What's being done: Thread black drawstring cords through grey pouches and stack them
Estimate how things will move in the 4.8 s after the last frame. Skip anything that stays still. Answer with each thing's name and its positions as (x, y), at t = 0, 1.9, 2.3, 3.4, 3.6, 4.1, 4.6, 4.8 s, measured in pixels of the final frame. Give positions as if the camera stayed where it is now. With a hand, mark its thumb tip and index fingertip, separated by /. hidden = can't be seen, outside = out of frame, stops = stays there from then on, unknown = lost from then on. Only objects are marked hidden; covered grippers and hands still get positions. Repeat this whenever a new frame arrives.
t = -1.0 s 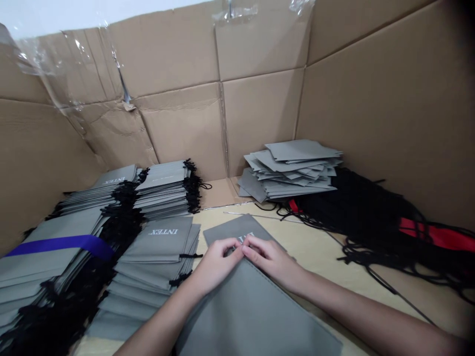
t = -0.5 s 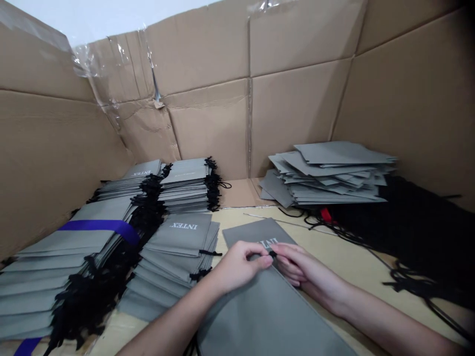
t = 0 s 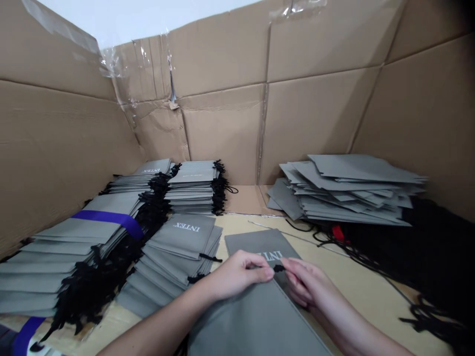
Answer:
grey INTEX pouch: (260, 324) (256, 300) (261, 295) (263, 239) (263, 239) (263, 242) (258, 250) (254, 249)
black drawstring cord: (278, 268) hidden (281, 267) (310, 231) (310, 232) (314, 233) (313, 240) (307, 241)
left hand: (280, 271)/(269, 284) (287, 292)/(269, 271) (267, 269)/(257, 268) (232, 236)/(226, 245) (230, 233)/(225, 244) (229, 232)/(214, 239) (226, 233)/(210, 237) (222, 233)/(206, 236)

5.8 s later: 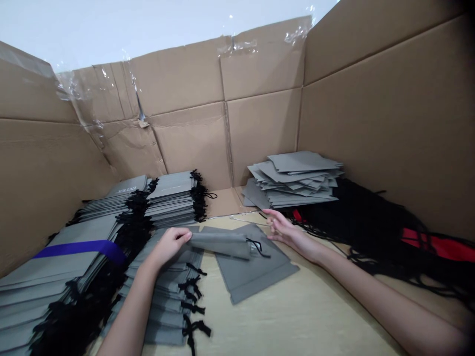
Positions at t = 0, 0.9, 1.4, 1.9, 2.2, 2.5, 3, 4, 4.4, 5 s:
grey INTEX pouch: (220, 243) (220, 243) (214, 241) (216, 241) (213, 235) (213, 237) (235, 235) (253, 267) (259, 264) (260, 259)
black drawstring cord: (257, 246) (259, 242) (254, 241) (252, 245) (252, 234) (252, 233) (258, 242) stops
left hand: (194, 234)/(181, 242) (196, 236)/(181, 246) (189, 235)/(174, 246) (190, 237)/(189, 244) (188, 234)/(189, 236) (190, 238)/(183, 251) (215, 242)/(225, 216) (250, 244)/(242, 257) (247, 253)/(249, 255) (247, 250)/(246, 255)
right hand: (272, 222)/(262, 213) (273, 235)/(277, 246) (267, 241)/(264, 247) (258, 247)/(257, 253) (268, 229)/(259, 232) (271, 230)/(260, 230) (271, 232)/(265, 237) (274, 230)/(271, 236) (285, 236)/(277, 240) (284, 235)/(277, 244)

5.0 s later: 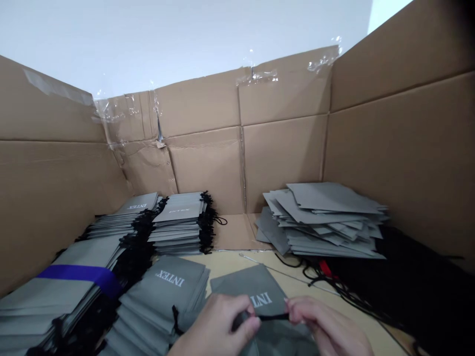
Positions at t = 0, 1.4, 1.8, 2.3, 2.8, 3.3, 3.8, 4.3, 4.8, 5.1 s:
grey INTEX pouch: (271, 339) outside outside outside outside outside outside outside outside outside
black drawstring cord: (272, 317) (266, 321) (273, 333) (275, 337) (267, 324) (259, 309) (266, 319) hidden hidden hidden
left hand: (254, 320)/(253, 326) (263, 326)/(266, 327) (263, 336)/(262, 327) (267, 344)/(258, 328) (266, 339)/(268, 323) (265, 318)/(267, 338) (270, 335)/(266, 332) outside/(265, 345) outside/(271, 341) outside
right hand: (306, 313)/(296, 328) (259, 330)/(267, 344) (259, 331)/(275, 342) (267, 329)/(279, 348) (265, 313)/(266, 315) (264, 332)/(264, 312) (273, 324)/(272, 332) outside outside outside

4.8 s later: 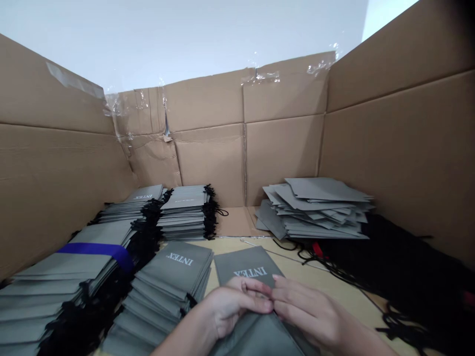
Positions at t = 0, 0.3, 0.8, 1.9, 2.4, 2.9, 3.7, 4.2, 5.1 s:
grey INTEX pouch: (258, 336) (253, 339) (251, 340) (256, 326) (255, 333) (254, 331) (251, 337) stops
black drawstring cord: hidden hidden (273, 312) (260, 284) (259, 282) (261, 283) (264, 284) (267, 285) (274, 285)
left hand: (276, 315)/(272, 294) (274, 323)/(272, 307) (279, 327)/(271, 308) (260, 290)/(261, 286) (260, 286)/(255, 283) (258, 286)/(256, 288) (264, 290)/(265, 277) (273, 292)/(264, 295) (273, 296)/(270, 290)
right hand: (283, 313)/(265, 309) (287, 323)/(266, 323) (283, 320)/(271, 329) (262, 282)/(267, 291) (261, 280)/(266, 288) (265, 275)/(266, 286) (266, 274)/(269, 284) (269, 273)/(270, 281) (273, 269)/(280, 284)

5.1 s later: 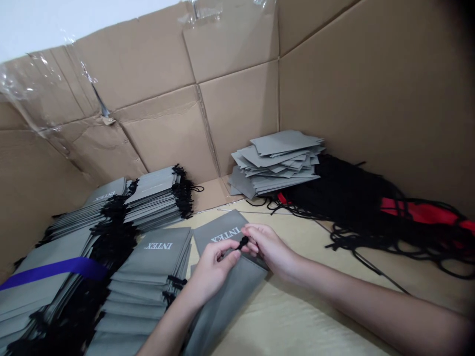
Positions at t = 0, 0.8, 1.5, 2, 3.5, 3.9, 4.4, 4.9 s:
grey INTEX pouch: (229, 295) (231, 313) (233, 310) (228, 304) (226, 296) (227, 299) (230, 311) (233, 308)
black drawstring cord: (243, 242) (257, 276) (253, 263) (244, 249) (244, 243) (241, 249) (243, 255) (245, 263)
left hand: (242, 252)/(242, 247) (255, 276)/(255, 284) (251, 269)/(240, 280) (241, 254)/(242, 265) (241, 253)/(247, 261) (241, 252)/(240, 265) (248, 261)/(238, 281) (246, 260)/(246, 277)
right hand: (241, 228)/(249, 240) (257, 272)/(262, 273) (259, 257)/(264, 258) (252, 238)/(247, 245) (240, 228)/(259, 243) (238, 257)/(237, 249) (239, 264)/(253, 270) (242, 260)/(257, 260)

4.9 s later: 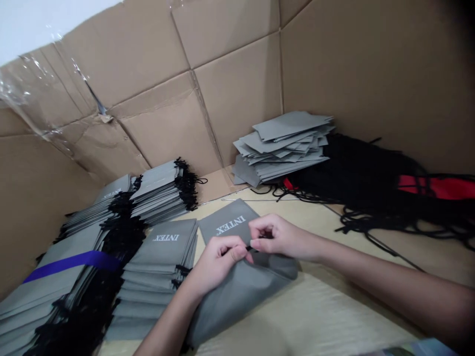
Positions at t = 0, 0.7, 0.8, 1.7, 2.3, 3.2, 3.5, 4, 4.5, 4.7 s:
grey INTEX pouch: (239, 292) (230, 290) (229, 290) (240, 289) (236, 285) (241, 285) (240, 289) (243, 290) (249, 249) (206, 217)
black drawstring cord: (250, 249) (247, 233) (248, 235) (249, 233) (248, 231) (247, 228) (243, 228) (249, 237) (256, 202) hidden
left hand: (250, 246)/(251, 263) (248, 240)/(252, 248) (248, 241)/(251, 249) (247, 238)/(243, 257) (244, 239)/(248, 252) (245, 232)/(246, 250) (249, 233)/(250, 236) (253, 237)/(254, 249) (247, 239)/(241, 216) (188, 211)/(190, 202)
right hand: (246, 246)/(263, 246) (246, 211)/(248, 237) (243, 217)/(250, 241) (245, 222)/(267, 233) (240, 231)/(254, 243) (246, 218)/(257, 235) (248, 208)/(254, 232) (241, 225)/(255, 236) (264, 183)/(271, 197) (277, 177)/(280, 186)

